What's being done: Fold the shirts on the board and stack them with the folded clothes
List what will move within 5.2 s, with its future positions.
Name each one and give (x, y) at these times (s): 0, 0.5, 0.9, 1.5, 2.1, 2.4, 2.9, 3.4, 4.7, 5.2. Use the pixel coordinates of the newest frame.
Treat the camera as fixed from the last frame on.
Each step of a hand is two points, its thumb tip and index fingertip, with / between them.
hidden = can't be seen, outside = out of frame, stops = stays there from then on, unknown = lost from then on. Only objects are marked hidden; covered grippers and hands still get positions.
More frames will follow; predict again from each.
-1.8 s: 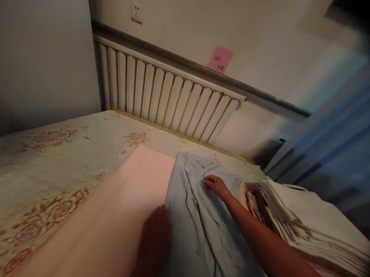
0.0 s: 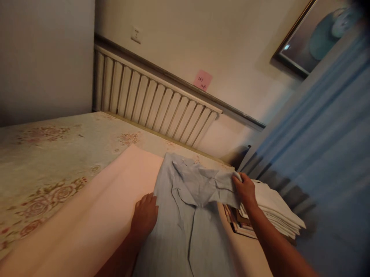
light blue shirt: (185, 212) (185, 211) (185, 210) (185, 208) (186, 206) (185, 206) (185, 209) (186, 210) (196, 223) (193, 221)
left hand: (155, 205)/(158, 199) (155, 205)/(157, 200) (154, 206)/(157, 199) (154, 205)/(157, 198) (153, 205)/(157, 198) (153, 205)/(157, 198) (153, 205)/(157, 199) (153, 204)/(156, 198) (170, 233)/(170, 218) (171, 232)/(170, 217)
right hand: (235, 177)/(233, 176) (239, 154)/(239, 153) unknown

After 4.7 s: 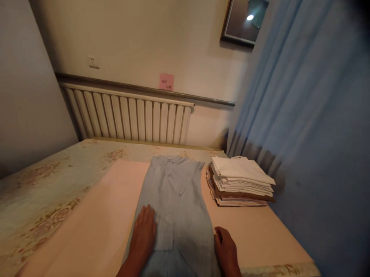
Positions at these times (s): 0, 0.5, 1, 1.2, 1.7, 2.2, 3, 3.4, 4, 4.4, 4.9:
light blue shirt: (175, 209) (174, 208) (174, 208) (174, 208) (173, 208) (173, 208) (174, 207) (173, 207) (173, 206) (171, 205) (171, 203)
right hand: (217, 234)/(215, 229) (195, 202)/(191, 201) (181, 194)/(182, 191) (183, 192)/(182, 191) (183, 191)/(182, 190) (187, 191)/(185, 188) (192, 191)/(190, 186) (182, 193)/(180, 192) (208, 169)/(206, 167) (171, 163)/(165, 161) (150, 180)/(144, 178)

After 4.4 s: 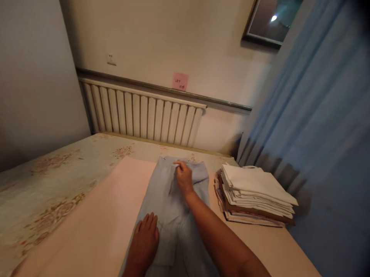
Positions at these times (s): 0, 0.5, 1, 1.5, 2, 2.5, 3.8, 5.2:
light blue shirt: (176, 214) (177, 210) (177, 205) (177, 206) (176, 216) (178, 218) stops
right hand: (180, 168)/(174, 164) (157, 183)/(150, 181) (148, 170)/(141, 165) (146, 181)/(142, 172) (189, 218)/(183, 216) (185, 249)/(184, 243) outside (218, 254)/(222, 258)

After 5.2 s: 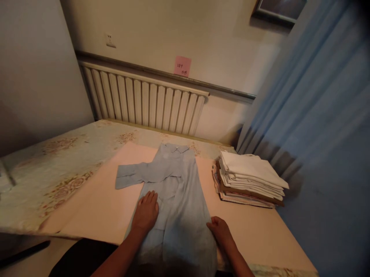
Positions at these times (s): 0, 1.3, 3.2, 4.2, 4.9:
right hand: (210, 224)/(213, 227) (180, 176)/(179, 176) unknown

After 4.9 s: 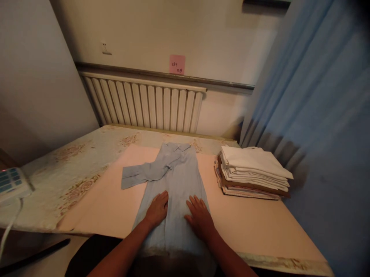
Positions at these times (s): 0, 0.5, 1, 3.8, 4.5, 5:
light blue shirt: (176, 194) (176, 195) (175, 197) (172, 186) (173, 191) (173, 191)
left hand: (168, 203)/(173, 195) (167, 196)/(168, 199) (168, 202)/(167, 201) (140, 148)/(140, 148) (173, 217)/(175, 218) (163, 197)/(164, 196)
right hand: (187, 217)/(187, 202) (187, 220)/(187, 205) (191, 228)/(189, 209) (191, 218)/(185, 205) stops

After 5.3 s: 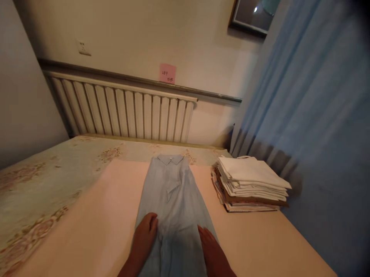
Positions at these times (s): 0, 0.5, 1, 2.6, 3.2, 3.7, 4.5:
light blue shirt: (172, 212) (167, 207) (167, 205) (164, 205) (167, 203) stops
right hand: (198, 253)/(189, 232) (196, 222)/(191, 208) (186, 186)/(185, 186) unknown

